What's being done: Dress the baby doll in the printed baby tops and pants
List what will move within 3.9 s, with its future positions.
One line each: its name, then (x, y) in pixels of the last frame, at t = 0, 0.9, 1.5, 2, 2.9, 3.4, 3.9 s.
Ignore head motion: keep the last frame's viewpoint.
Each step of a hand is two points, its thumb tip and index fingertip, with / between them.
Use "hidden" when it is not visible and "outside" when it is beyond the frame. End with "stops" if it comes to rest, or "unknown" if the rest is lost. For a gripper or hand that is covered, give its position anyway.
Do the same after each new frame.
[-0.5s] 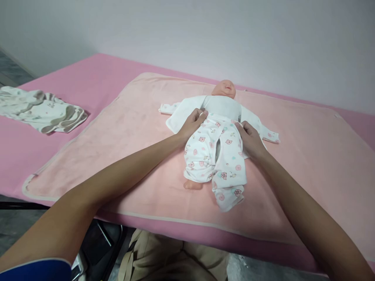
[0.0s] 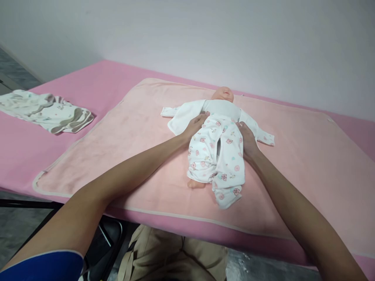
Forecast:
white pants with pink print: (217, 154) (217, 151) (218, 149) (215, 148) (214, 146) (214, 147) (212, 144)
baby doll in white top: (220, 109) (220, 107) (220, 104) (221, 102) (219, 99) (218, 101) (223, 104)
left hand: (212, 111)/(208, 124) (214, 107)/(210, 121) (214, 104)/(226, 115) (218, 105)/(207, 110) (208, 101)/(212, 112) (213, 103)/(208, 115) (214, 101)/(209, 102)
right hand: (234, 124)/(237, 133) (232, 116)/(228, 122) (239, 114)/(239, 123) (238, 108)/(242, 120) (240, 109)/(229, 120) (232, 110)/(237, 122) (231, 100)/(239, 111)

